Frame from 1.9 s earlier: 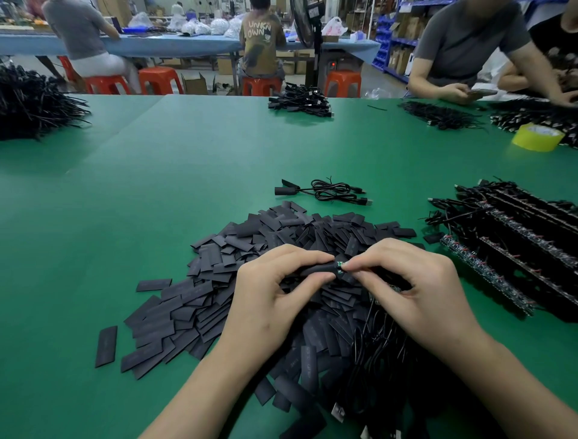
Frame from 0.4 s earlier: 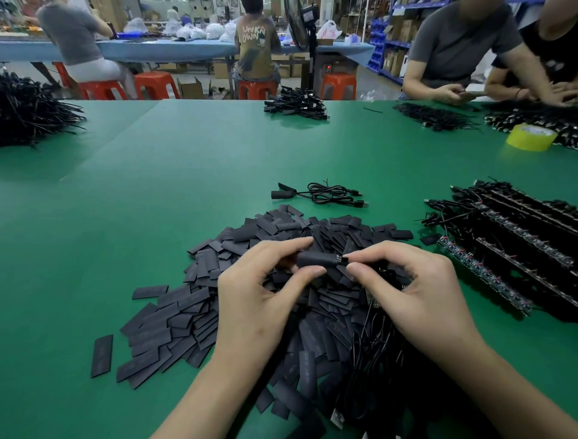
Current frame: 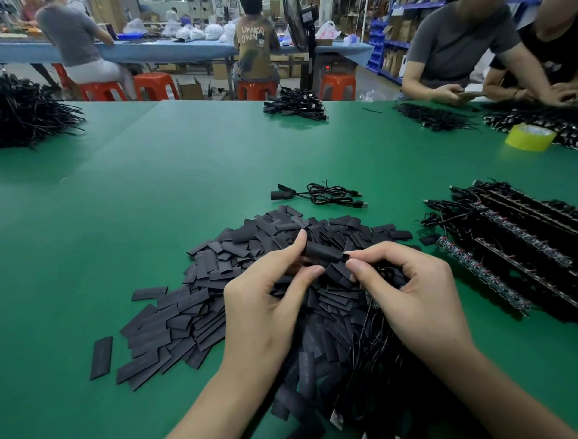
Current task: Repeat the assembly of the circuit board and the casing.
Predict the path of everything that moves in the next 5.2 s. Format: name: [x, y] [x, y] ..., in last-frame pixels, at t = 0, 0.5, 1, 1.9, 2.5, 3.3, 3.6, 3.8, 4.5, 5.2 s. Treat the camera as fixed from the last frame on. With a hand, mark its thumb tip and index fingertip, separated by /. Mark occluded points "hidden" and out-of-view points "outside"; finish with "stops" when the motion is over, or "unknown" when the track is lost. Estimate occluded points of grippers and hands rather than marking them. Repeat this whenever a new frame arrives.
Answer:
black USB cable with small circuit board: [384, 270] [384, 269] [383, 271] [377, 277] [366, 271] [313, 189] [329, 193] stops
black heat-shrink sleeve: [323, 253] [325, 252] [322, 254] [319, 250] [304, 247] [275, 188] stops
circuit board panel with attached cables: [379, 358] [379, 358] [379, 358] [379, 358] [379, 358] [379, 358] [392, 348] [395, 348] [362, 322] [363, 334]
left hand: [317, 269]/[305, 231] [306, 258]/[307, 233] [305, 259]/[304, 248] [311, 260]/[303, 236] [290, 251]/[291, 240] [319, 268]/[328, 276] [321, 269]/[330, 280] [324, 272]/[331, 283] [344, 292]/[335, 289] [341, 292]/[335, 293]
right hand: [350, 264]/[348, 266] [348, 262]/[345, 263] [345, 264]/[344, 266] [341, 270]/[341, 266] [341, 280]/[338, 266] [314, 200]/[323, 196] [369, 304]/[382, 284] [367, 306]/[377, 280] [339, 282]/[337, 277] [342, 291]/[335, 280]

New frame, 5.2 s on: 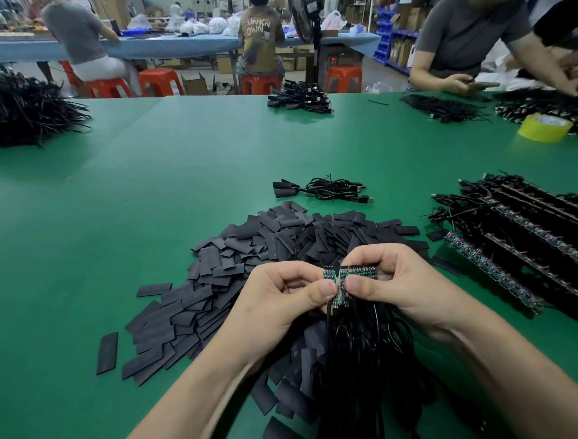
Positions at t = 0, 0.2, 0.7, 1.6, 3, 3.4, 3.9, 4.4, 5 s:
circuit board panel with attached cables: [366, 335] [397, 327] [380, 351] stops
black USB cable with small circuit board: [329, 339] [321, 349] [325, 344] [366, 265] [352, 270] [351, 272] [354, 276] [358, 278] [363, 282]
black heat-shrink sleeve: hidden hidden hidden [288, 268] [304, 265] [306, 268] [310, 273] stops
left hand: [344, 290]/[339, 291] [328, 277]/[327, 278] [323, 267]/[316, 265] [290, 271]/[294, 265] [308, 269]/[308, 254] [311, 274]/[310, 256] [311, 278]/[314, 261] [322, 279]/[322, 265] [321, 277]/[322, 263]
right hand: [345, 289]/[338, 278] [378, 283]/[376, 274] [314, 286]/[317, 293] [335, 262]/[342, 264] [338, 258]/[353, 289] [342, 259]/[353, 292] [336, 266]/[351, 297] [334, 269]/[334, 281] [334, 278]/[335, 278]

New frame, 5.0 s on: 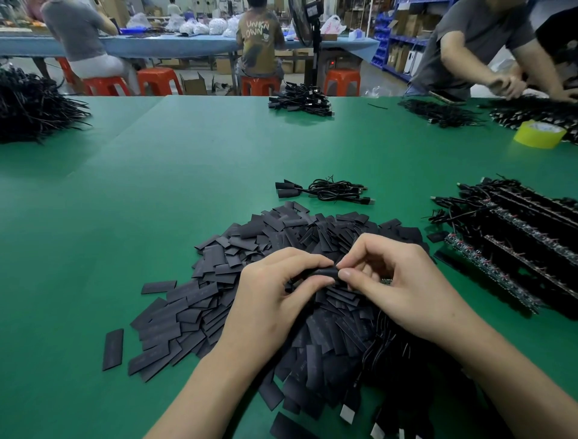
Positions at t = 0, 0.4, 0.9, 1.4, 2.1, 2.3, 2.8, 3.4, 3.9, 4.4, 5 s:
circuit board panel with attached cables: [394, 353] [394, 353] [394, 353] [394, 353] [394, 353] [394, 353] [394, 353] [394, 353] [394, 353] [396, 333] [369, 315]
black USB cable with small circuit board: [370, 280] [370, 274] [368, 278] [367, 285] [364, 284] [363, 284] [368, 291] [354, 165] [332, 181] stops
black heat-shrink sleeve: [321, 273] [319, 264] [320, 253] [325, 253] [321, 250] [322, 249] [312, 247] [308, 154] [284, 175] stops
left hand: [327, 276]/[328, 261] [322, 270]/[323, 253] [318, 261]/[302, 235] [318, 260]/[313, 236] [333, 266]/[309, 232] [336, 268]/[312, 236] [325, 264]/[305, 239] [348, 285]/[332, 258] [345, 283]/[336, 267] [342, 280]/[339, 270] [349, 286]/[341, 287]
right hand: [340, 276]/[342, 277] [342, 270]/[343, 266] [340, 265]/[343, 265] [337, 275]/[332, 261] [339, 265]/[335, 261] [340, 265]/[337, 262] [350, 286]/[338, 282] [329, 160]/[328, 165] [342, 213]/[341, 211] [379, 285]/[386, 271] [348, 277]/[351, 274]

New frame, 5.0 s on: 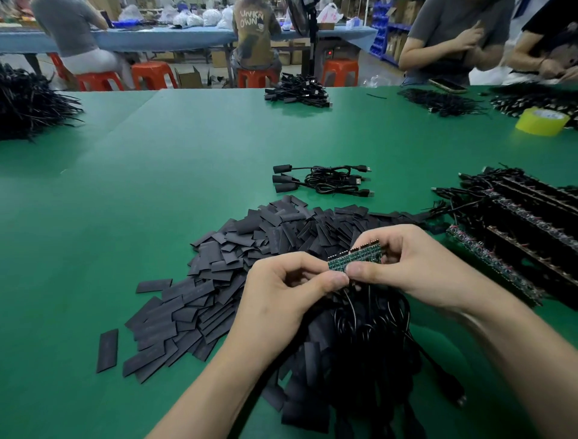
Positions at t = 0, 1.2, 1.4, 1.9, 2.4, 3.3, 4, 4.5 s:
circuit board panel with attached cables: [368, 315] [445, 300] [465, 318] [461, 348] stops
black USB cable with small circuit board: [343, 321] [296, 327] [305, 321] [309, 320] [398, 216] [370, 255] [377, 261] [372, 270]
black heat-shrink sleeve: hidden hidden hidden hidden [298, 281] [315, 254] [318, 257] [314, 265]
left hand: [349, 282]/[340, 283] [314, 256]/[320, 259] [322, 250]/[323, 251] [313, 244]/[315, 245] [328, 281]/[309, 267] [321, 262]/[314, 245] [320, 263]/[317, 247] [316, 262]/[314, 252]
right hand: [347, 273]/[350, 269] [433, 235]/[425, 231] [417, 265]/[410, 252] [310, 260]/[305, 278] [378, 203]/[382, 230] [358, 237]/[351, 261] [350, 247]/[355, 274] [344, 261]/[348, 283]

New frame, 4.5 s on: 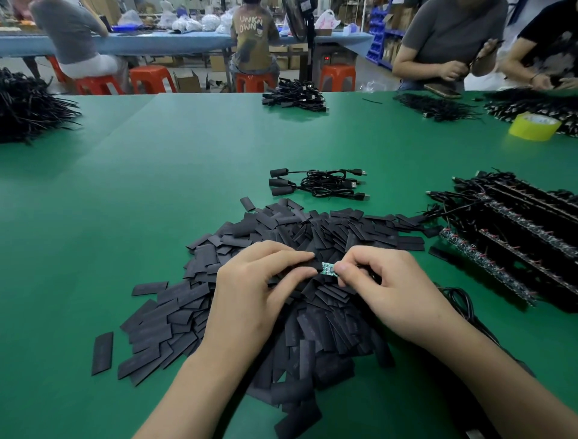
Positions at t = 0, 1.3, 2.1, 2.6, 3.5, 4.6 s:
black USB cable with small circuit board: [366, 272] [366, 274] [369, 269] [370, 271] [372, 272] [364, 286]
left hand: [310, 264]/[309, 255] [317, 278]/[315, 257] [316, 273]/[317, 258] [320, 275]/[321, 259] [321, 270]/[322, 253] [319, 273]/[321, 258]
right hand: [338, 264]/[342, 285] [338, 265]/[343, 282] [337, 265]/[338, 257] [341, 267]/[342, 266] [335, 269]/[335, 260] [337, 265]/[339, 281]

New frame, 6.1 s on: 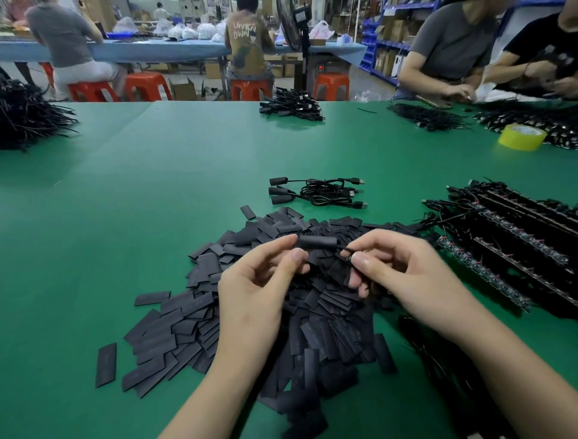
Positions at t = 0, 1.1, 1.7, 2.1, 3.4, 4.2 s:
circuit board panel with attached cables: [440, 353] [447, 331] [430, 331] [394, 336] [448, 373] [448, 373]
black USB cable with small circuit board: [375, 276] [324, 190] stops
black heat-shrink sleeve: [317, 242] [284, 191] stops
black USB cable with small circuit board: hidden [423, 351] [405, 358] [363, 350] [400, 285] [362, 278]
left hand: [299, 254]/[298, 240] [335, 279]/[337, 267] [355, 295]/[353, 279] [344, 295]/[344, 297] [330, 284]/[322, 275] [311, 286]/[321, 273]
right hand: [352, 259]/[348, 261] [389, 297]/[381, 276] [379, 292]/[379, 267] [355, 290]/[347, 286] [376, 246]/[381, 270] [326, 279]/[334, 270]

